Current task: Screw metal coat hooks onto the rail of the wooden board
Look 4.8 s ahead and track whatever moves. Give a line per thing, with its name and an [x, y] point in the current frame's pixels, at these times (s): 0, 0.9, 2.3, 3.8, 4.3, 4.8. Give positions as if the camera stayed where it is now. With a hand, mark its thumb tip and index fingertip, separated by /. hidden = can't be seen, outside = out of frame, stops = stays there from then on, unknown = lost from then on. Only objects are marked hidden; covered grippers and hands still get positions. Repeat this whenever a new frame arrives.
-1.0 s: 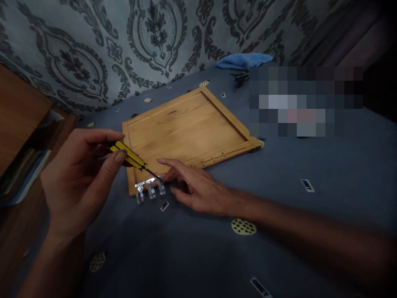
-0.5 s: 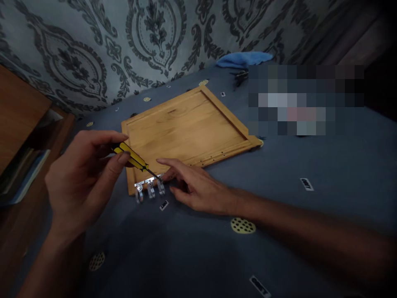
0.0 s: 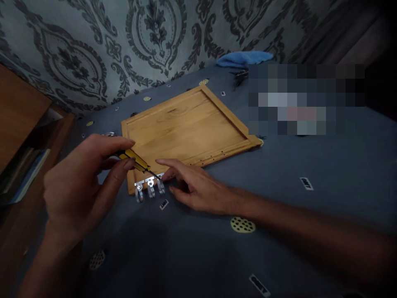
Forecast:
right hand: [173, 189]/[155, 162] [173, 185]/[155, 159] [163, 193]/[152, 162] [171, 188]/[156, 164] [173, 186]/[156, 164] [174, 185]/[156, 164]

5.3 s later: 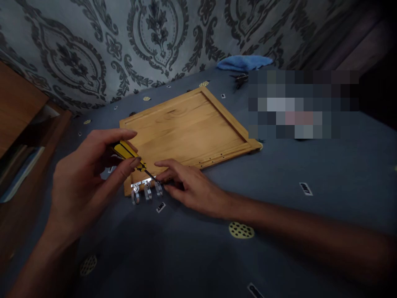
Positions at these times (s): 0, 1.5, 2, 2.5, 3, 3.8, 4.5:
left hand: [136, 159]/[135, 135] [138, 158]/[136, 133] [140, 158]/[132, 131] [142, 159]/[136, 129] [141, 160]/[136, 130] [133, 167]/[143, 141] [137, 169]/[144, 142]

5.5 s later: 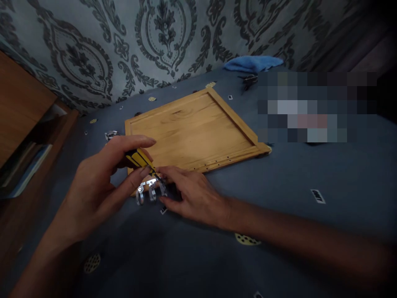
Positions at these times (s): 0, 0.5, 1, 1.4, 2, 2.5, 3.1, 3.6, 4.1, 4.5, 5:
left hand: [144, 169]/[152, 145] [148, 164]/[153, 141] [146, 164]/[149, 137] [148, 163]/[149, 138] [148, 168]/[150, 141] [146, 166]/[146, 139] [143, 163]/[139, 133] [144, 164]/[141, 134] [143, 168]/[148, 139] [147, 164]/[148, 140] [147, 165]/[144, 135]

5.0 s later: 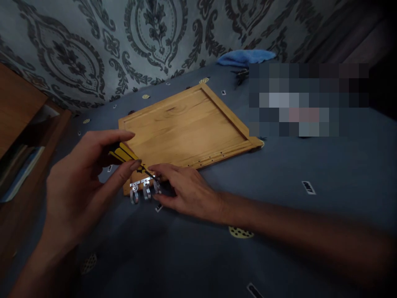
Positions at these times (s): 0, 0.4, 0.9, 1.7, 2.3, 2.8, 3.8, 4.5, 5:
yellow and black screwdriver: [130, 157] [130, 156] [131, 156] [128, 154] [128, 156] [129, 158] [122, 159] [128, 159] [130, 159]
left hand: [136, 163]/[131, 132] [135, 159]/[135, 133] [137, 157]/[133, 134] [130, 159]/[131, 133] [130, 158]/[134, 136] [130, 159]/[132, 133] [124, 164]/[119, 132] [129, 164]/[132, 137] [132, 163]/[135, 140]

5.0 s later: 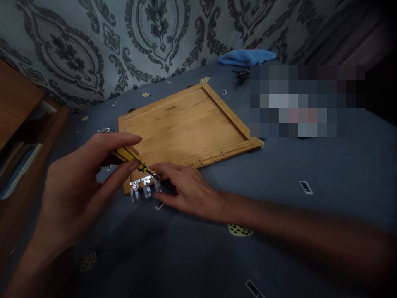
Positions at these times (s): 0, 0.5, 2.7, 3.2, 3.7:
left hand: [134, 162]/[138, 138] [134, 165]/[138, 138] [138, 162]/[131, 139] [135, 165]/[129, 142] [138, 168]/[131, 139]

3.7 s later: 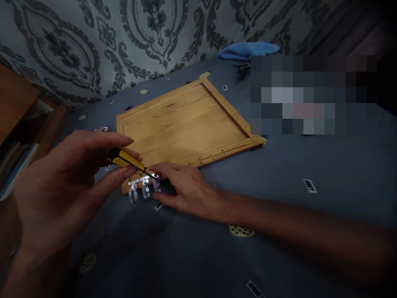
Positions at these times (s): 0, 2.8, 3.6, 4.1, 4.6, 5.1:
yellow and black screwdriver: [129, 161] [124, 161] [137, 168] [131, 169] [126, 170] [139, 172]
left hand: [134, 169]/[125, 139] [127, 165]/[120, 141] [136, 149]/[144, 147] [150, 142]/[159, 148] [80, 126]/[78, 124] [116, 133]/[118, 127]

